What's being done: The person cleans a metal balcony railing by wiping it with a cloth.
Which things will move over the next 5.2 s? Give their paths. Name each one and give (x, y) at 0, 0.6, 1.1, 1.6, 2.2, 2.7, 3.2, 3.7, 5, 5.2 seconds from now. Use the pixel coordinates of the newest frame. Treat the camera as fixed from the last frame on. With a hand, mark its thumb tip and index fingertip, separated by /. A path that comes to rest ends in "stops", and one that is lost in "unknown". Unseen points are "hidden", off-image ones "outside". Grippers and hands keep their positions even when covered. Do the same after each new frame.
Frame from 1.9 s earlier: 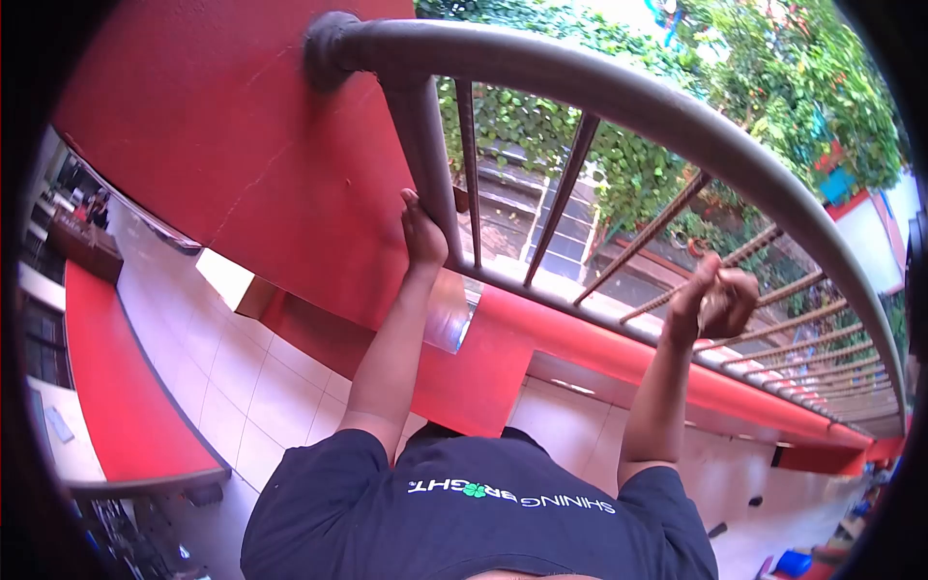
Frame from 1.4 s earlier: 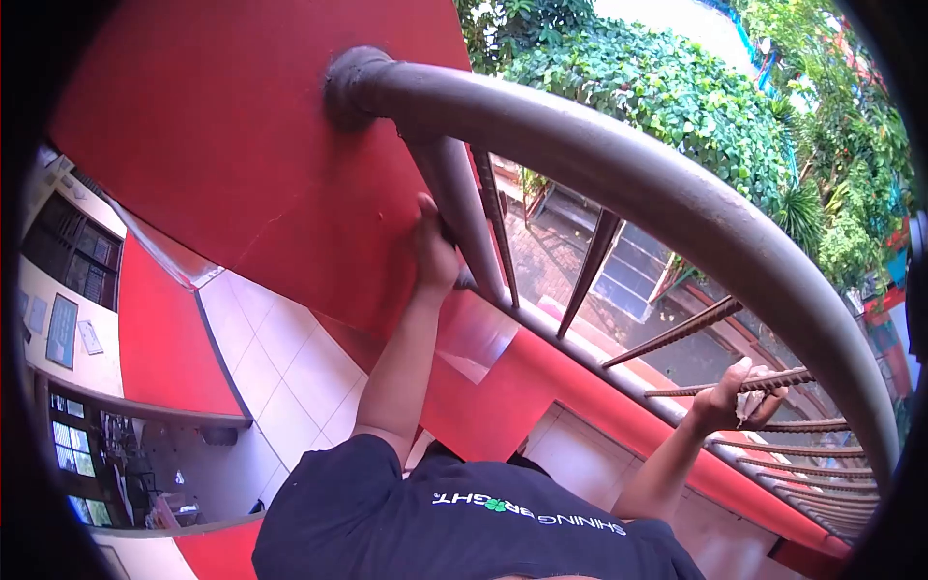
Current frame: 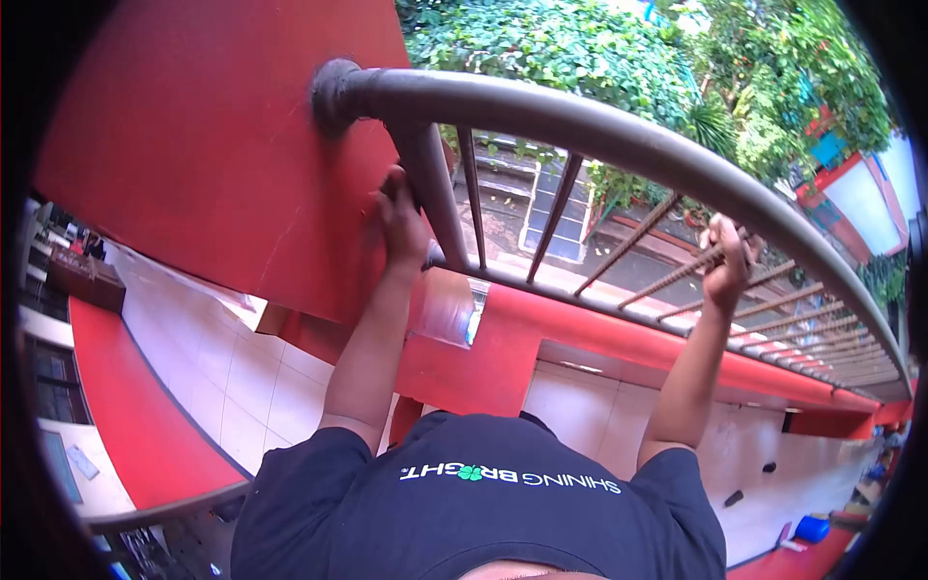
flat reddish-brown sandpaper piece: hidden (438, 18) (704, 140) (619, 115) (395, 48) (477, 48) (431, 54) (423, 37) (603, 94) (420, 42)
left hand: (383, 174)/(419, 172) outside (711, 156)/(701, 134) (611, 126)/(625, 106) (387, 50)/(389, 48) (488, 36)/(467, 57) (416, 38)/(410, 49) (433, 47)/(430, 65) (622, 80)/(581, 102) (443, 32)/(411, 51)
right hand: (727, 227)/(723, 220) (717, 216)/(702, 232) (695, 240)/(692, 238) (704, 300)/(701, 295) (717, 234)/(706, 243) (736, 208)/(711, 242) (730, 221)/(706, 243) (708, 240)/(701, 250) (723, 221)/(710, 248) (739, 217)/(715, 246)

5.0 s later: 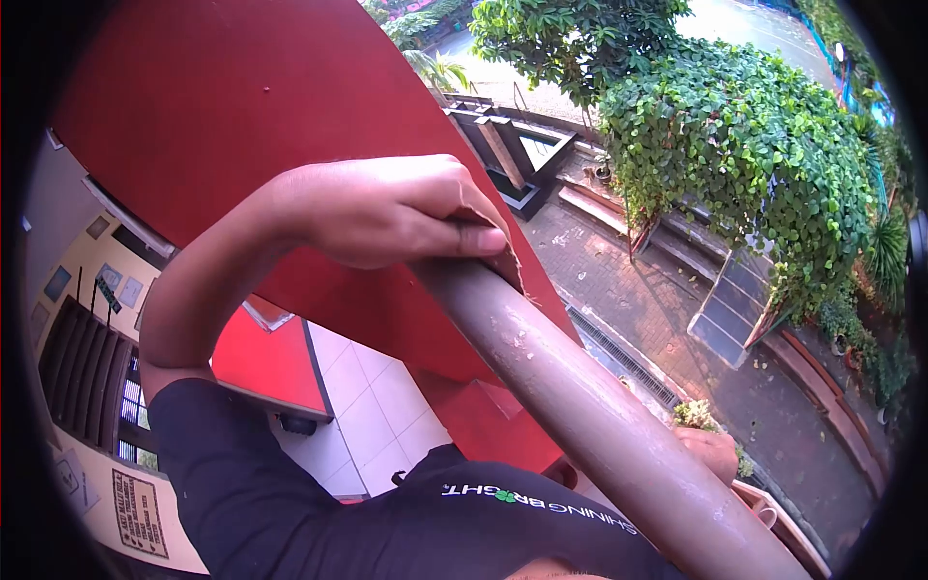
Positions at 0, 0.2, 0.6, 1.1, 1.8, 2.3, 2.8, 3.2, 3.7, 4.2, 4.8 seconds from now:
flat reddish-brown sandpaper piece: (502, 261) (398, 175) (505, 246) (536, 275) (590, 319) (439, 205) (444, 215) (448, 223) (441, 214) (504, 379) (557, 516)
left hand: (506, 250)/(496, 262) (410, 167)/(403, 178) (483, 234)/(468, 246) (500, 256)/(488, 263) (585, 327)/(562, 326) (449, 238)/(443, 236) (489, 471)/(519, 425) (442, 239)/(468, 225) (429, 229)/(469, 221) (618, 361)/(655, 325) (529, 503)/(549, 486)
right hand: (662, 469)/(673, 478) (676, 481)/(677, 480) (640, 486)/(670, 483) (645, 478)/(676, 475) (657, 483)/(680, 477) (666, 481)/(683, 463) (659, 487)/(686, 474) (670, 479)/(696, 473) (684, 480)/(676, 519) (619, 483)/(597, 495) (560, 536)/(558, 540)

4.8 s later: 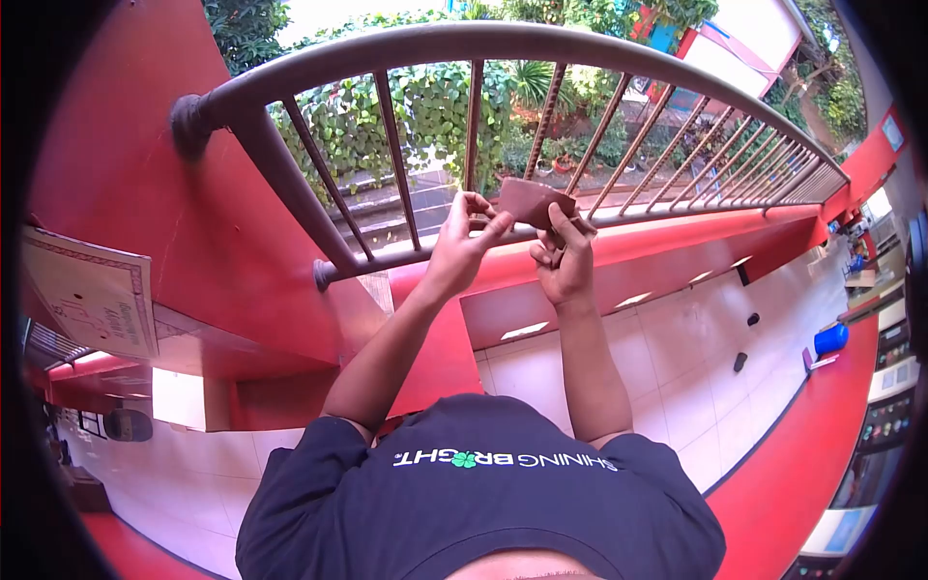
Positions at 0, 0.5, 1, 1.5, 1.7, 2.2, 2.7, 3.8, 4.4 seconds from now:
flat reddish-brown sandpaper piece: (531, 202) (494, 206) (468, 7) (299, 45) (480, 10) (342, 45) hidden (418, 291) (404, 322)
crumpled brown sandpaper piece: (558, 241) (504, 253) (267, 168) (266, 179) (267, 179) (269, 178) (269, 178) (428, 304) (423, 286)
left hand: (509, 217)/(499, 216) (497, 262)/(492, 251) (273, 171)/(275, 196) (251, 172)/(257, 162) (251, 172)/(258, 163) (253, 173)/(257, 166) (249, 177)/(257, 168) (415, 293)/(411, 290) (409, 289)/(418, 294)
right hand: (551, 206)/(555, 213) (520, 215)/(510, 208) (458, 6)/(456, 3) (333, 62)/(327, 48) (444, 25)/(448, 9) (408, 39)/(409, 17) (478, 27)/(484, 10) (439, 283)/(410, 283) (437, 267)/(420, 257)

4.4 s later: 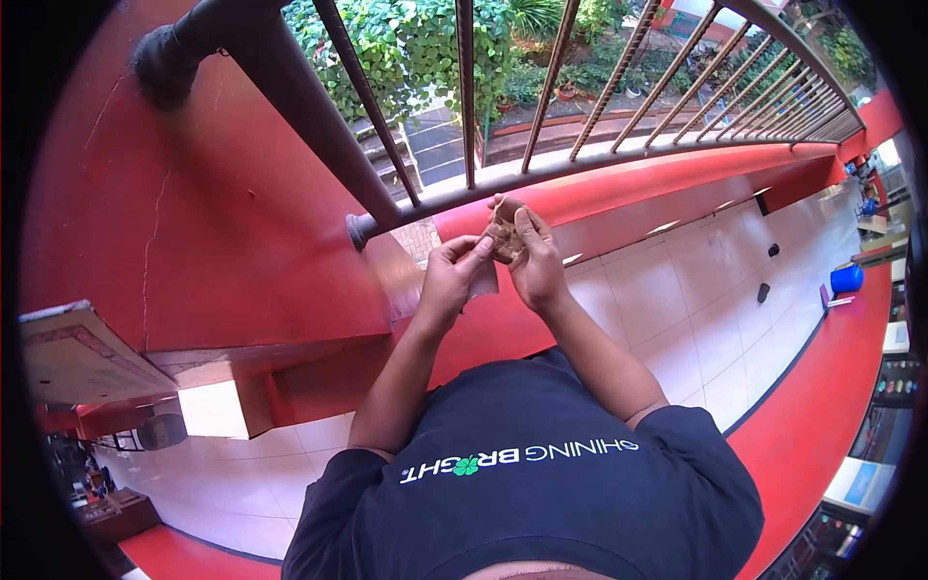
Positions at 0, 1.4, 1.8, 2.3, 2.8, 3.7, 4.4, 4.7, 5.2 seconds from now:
flat reddish-brown sandpaper piece: (483, 278) (427, 185) (383, 165) (389, 184) (395, 188) (395, 194) (400, 198) (399, 198) (398, 222)
crumpled brown sandpaper piece: (506, 232) (491, 68) (486, 108) (485, 136) (485, 195) (482, 174) (484, 180) (482, 171) (461, 98)
left hand: (486, 238)/(495, 242) (435, 169)/(427, 154) (386, 139)/(373, 121) (396, 162)/(384, 145) (404, 167)/(390, 151) (408, 172)/(392, 154) (411, 174)/(393, 152) (410, 178)/(391, 153) (408, 203)/(385, 174)
right hand: (523, 208)/(497, 198) (501, 37)/(469, 57) (494, 80)/(464, 93) (487, 126)/(465, 129) (484, 165)/(481, 190) (486, 161)/(469, 163) (484, 176)/(478, 169) (481, 176)/(472, 163) (481, 111)/(452, 80)

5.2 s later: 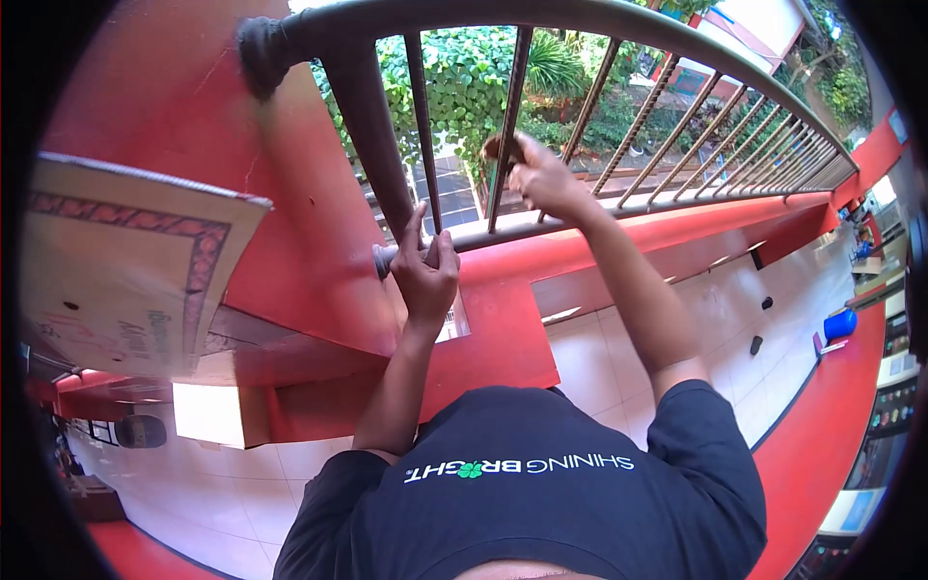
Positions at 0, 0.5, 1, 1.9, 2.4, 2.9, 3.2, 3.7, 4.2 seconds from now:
flat reddish-brown sandpaper piece: (434, 252) (446, 262) (456, 238) (454, 238) (456, 239) (464, 238) (464, 236) (466, 233) (480, 223)
crumpled brown sandpaper piece: (500, 148) (544, 71) (538, 75) (529, 79) (519, 111) (521, 55) (519, 95) hidden hidden
left hand: (444, 236)/(426, 208) (455, 248)/(441, 217) (466, 222)/(420, 181) (473, 228)/(426, 185) (474, 228)/(432, 183) (483, 233)/(434, 185) (482, 231)/(433, 185) (480, 229)/(430, 186) (488, 222)/(445, 178)
right hand: (517, 161)/(493, 131) (553, 89)/(528, 54) (545, 101)/(511, 73) (543, 113)/(497, 89) (523, 129)/(523, 79) (513, 113)/(540, 61) (518, 146)/(535, 89) (503, 220)/(517, 169) (504, 231)/(501, 194)

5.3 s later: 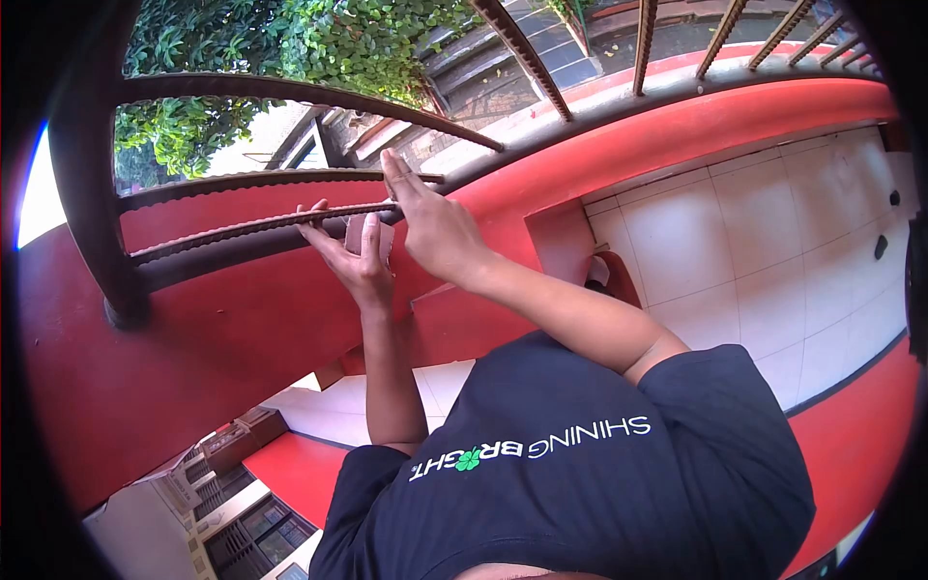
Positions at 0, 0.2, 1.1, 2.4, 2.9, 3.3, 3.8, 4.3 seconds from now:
flat reddish-brown sandpaper piece: (362, 235) (365, 235) (362, 235) (360, 236) (349, 250) (352, 253) (377, 291) (399, 276)
crumpled brown sandpaper piece: hidden hidden hidden hidden (219, 176) (342, 223) (448, 266) (420, 266)
left hand: (369, 217)/(307, 203) (368, 214)/(311, 201) (372, 218)/(309, 202) (370, 222)/(309, 213) (358, 239)/(294, 223) (359, 242)/(294, 223) (385, 286)/(368, 266) (408, 269)/(414, 270)
right hand: (425, 211)/(406, 152) (426, 208)/(406, 155) (420, 203)/(395, 155) (418, 198)/(397, 154) (266, 212)/(243, 173) (302, 206)/(260, 170) (450, 264)/(436, 237) (422, 279)/(442, 248)

